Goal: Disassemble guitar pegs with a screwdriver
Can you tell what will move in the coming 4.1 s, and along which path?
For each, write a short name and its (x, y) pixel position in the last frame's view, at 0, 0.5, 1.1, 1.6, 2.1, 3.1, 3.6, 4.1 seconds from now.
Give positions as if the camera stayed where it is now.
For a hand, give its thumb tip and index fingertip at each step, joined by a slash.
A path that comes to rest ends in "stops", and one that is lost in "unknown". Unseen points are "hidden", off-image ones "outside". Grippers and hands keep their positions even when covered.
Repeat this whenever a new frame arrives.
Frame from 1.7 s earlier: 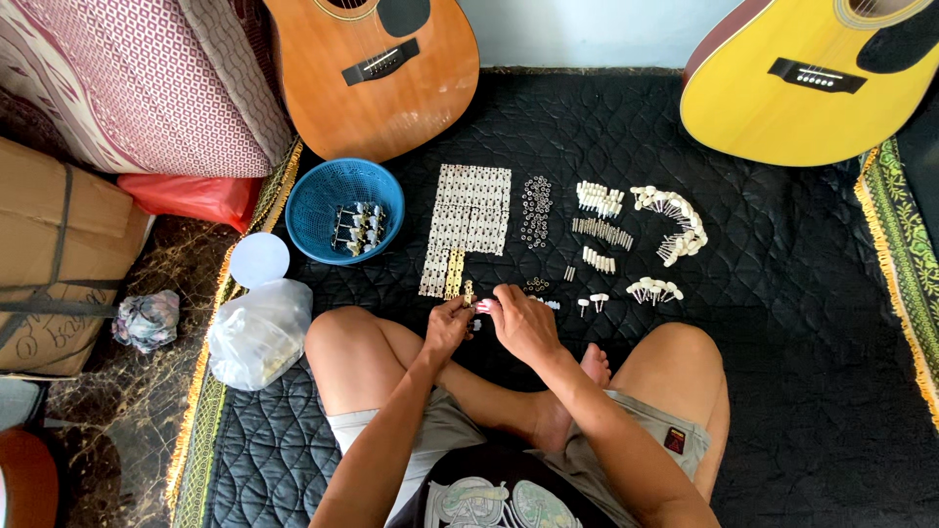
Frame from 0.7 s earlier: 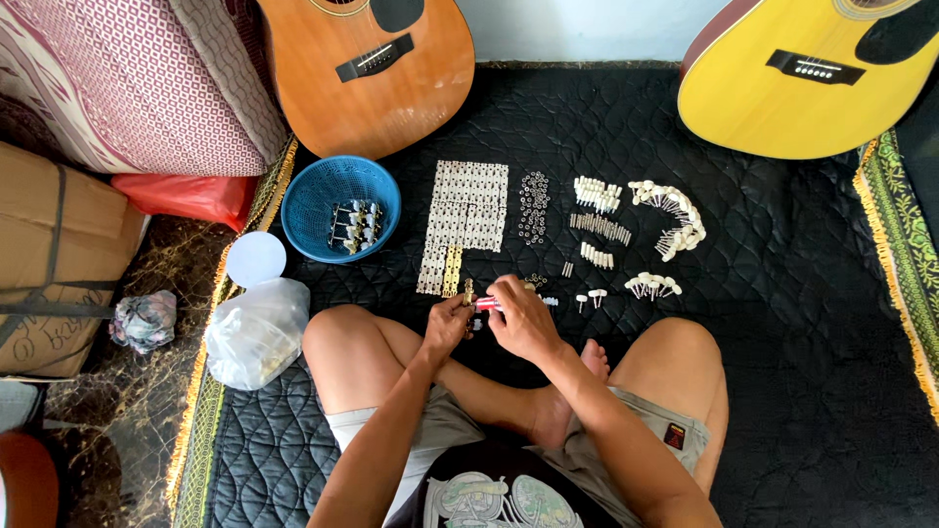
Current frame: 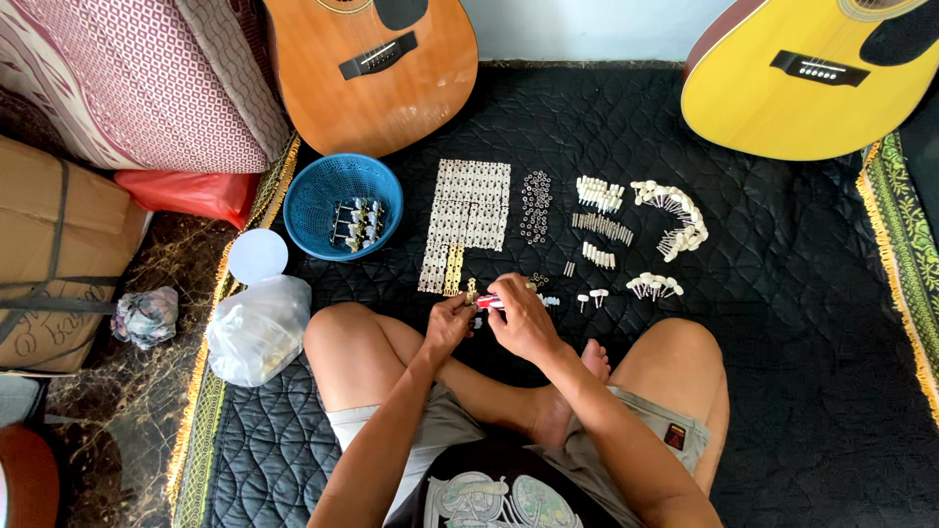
flag-patterned screwdriver: (490, 301) (490, 299) (493, 302) (500, 299) (506, 324) (492, 357) stops
right hand: (489, 309)/(490, 294) (494, 310)/(493, 296) (497, 310)/(494, 298) (502, 301)/(502, 291) (508, 344)/(501, 312) (482, 311)/(477, 297) stops

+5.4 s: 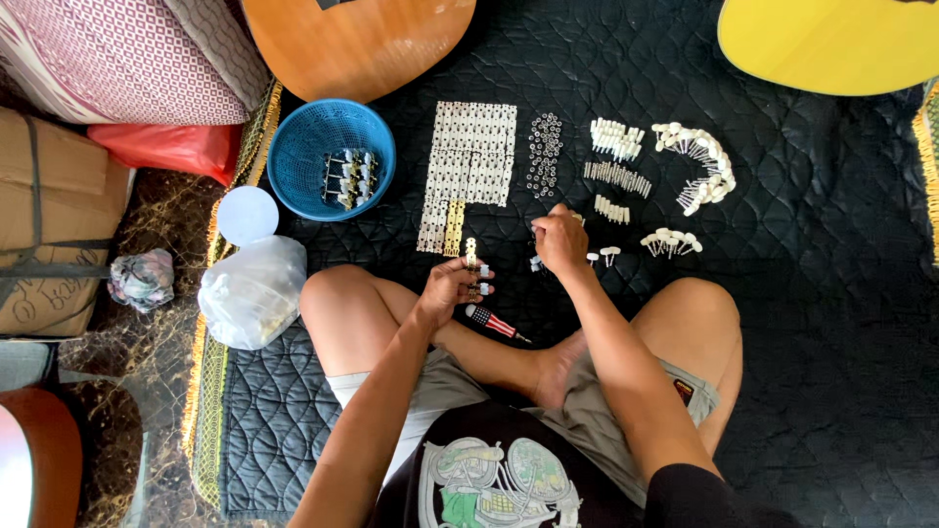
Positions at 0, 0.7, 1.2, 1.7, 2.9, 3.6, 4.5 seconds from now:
white tuner roller: (484, 268) (484, 278) (600, 212) hidden hidden hidden hidden
white tuning key: hidden hidden hidden hidden (485, 270) (561, 234) (555, 258)
right hand: (535, 229)/(533, 228) (478, 266)/(472, 260) (585, 206)/(589, 202) (599, 197)/(598, 192) (487, 271)/(483, 263) (558, 233)/(552, 228) (558, 257)/(549, 252)

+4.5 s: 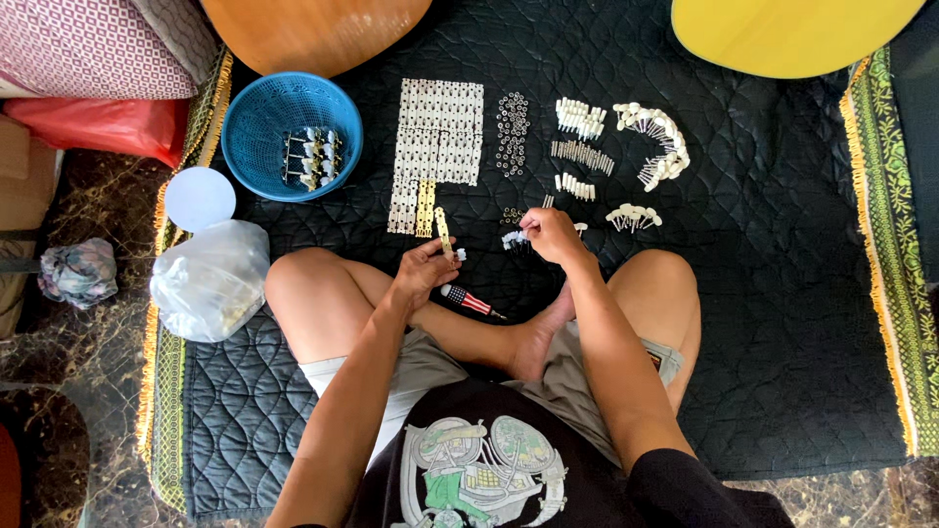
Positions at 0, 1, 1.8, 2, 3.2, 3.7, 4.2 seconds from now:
flag-patterned screwdriver: (469, 301) (477, 269) (473, 239) (469, 240) (454, 255) stops
gold guitar tuner plate: (445, 238) (430, 239) (420, 233) (420, 232) (416, 233) (421, 237) (430, 242)
left hand: (452, 254)/(452, 240) (446, 254)/(441, 238) (446, 248)/(440, 235) (445, 248)/(440, 234) (432, 246)/(430, 229) (430, 251)/(431, 234) (446, 252)/(441, 237)
right hand: (528, 231)/(520, 226) (482, 293)/(476, 276) (470, 238)/(474, 231) (466, 242)/(472, 233) (460, 255)/(460, 270) (448, 262)/(459, 254) (456, 258)/(464, 249)

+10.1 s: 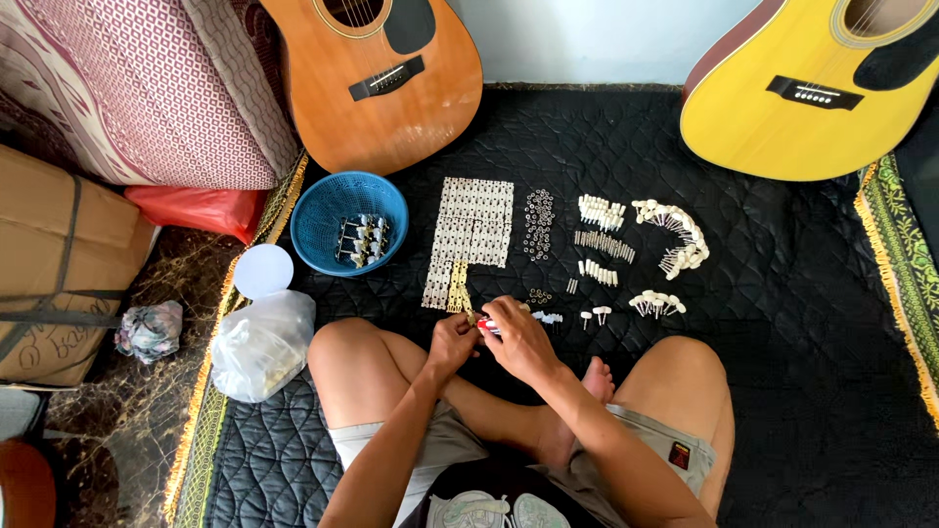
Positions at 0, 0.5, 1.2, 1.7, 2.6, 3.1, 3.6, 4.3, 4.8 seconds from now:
flag-patterned screwdriver: (489, 326) (496, 322) (503, 320) (525, 336) (506, 357) stops
right hand: (485, 333)/(482, 313) (494, 325)/(492, 307) (498, 318)/(498, 304) (523, 333)/(525, 314) (489, 328)/(475, 324) (487, 332)/(485, 328) (535, 292)/(536, 289) (523, 288)/(522, 289) (486, 316)/(482, 322)

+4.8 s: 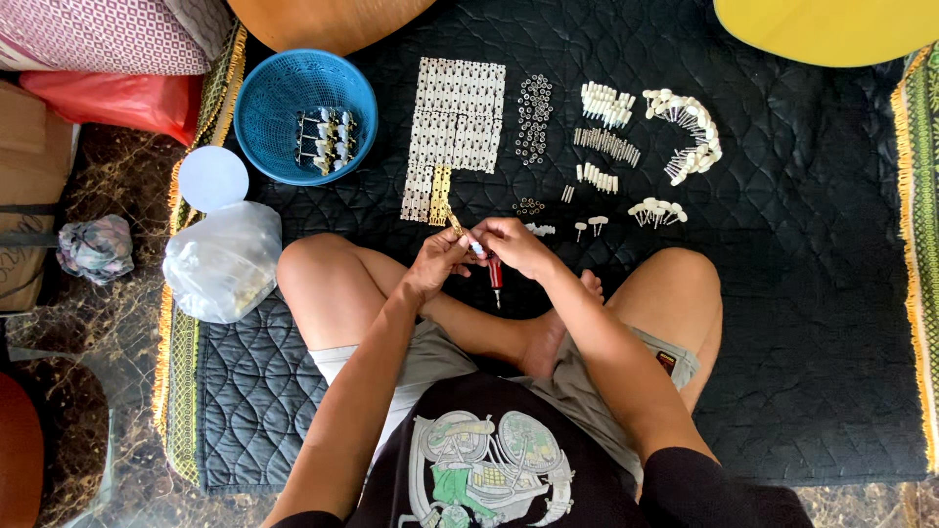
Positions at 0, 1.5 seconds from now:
white tuner roller: (477, 248) (579, 166)
right hand: (473, 232)/(469, 239) (571, 173)/(583, 172)

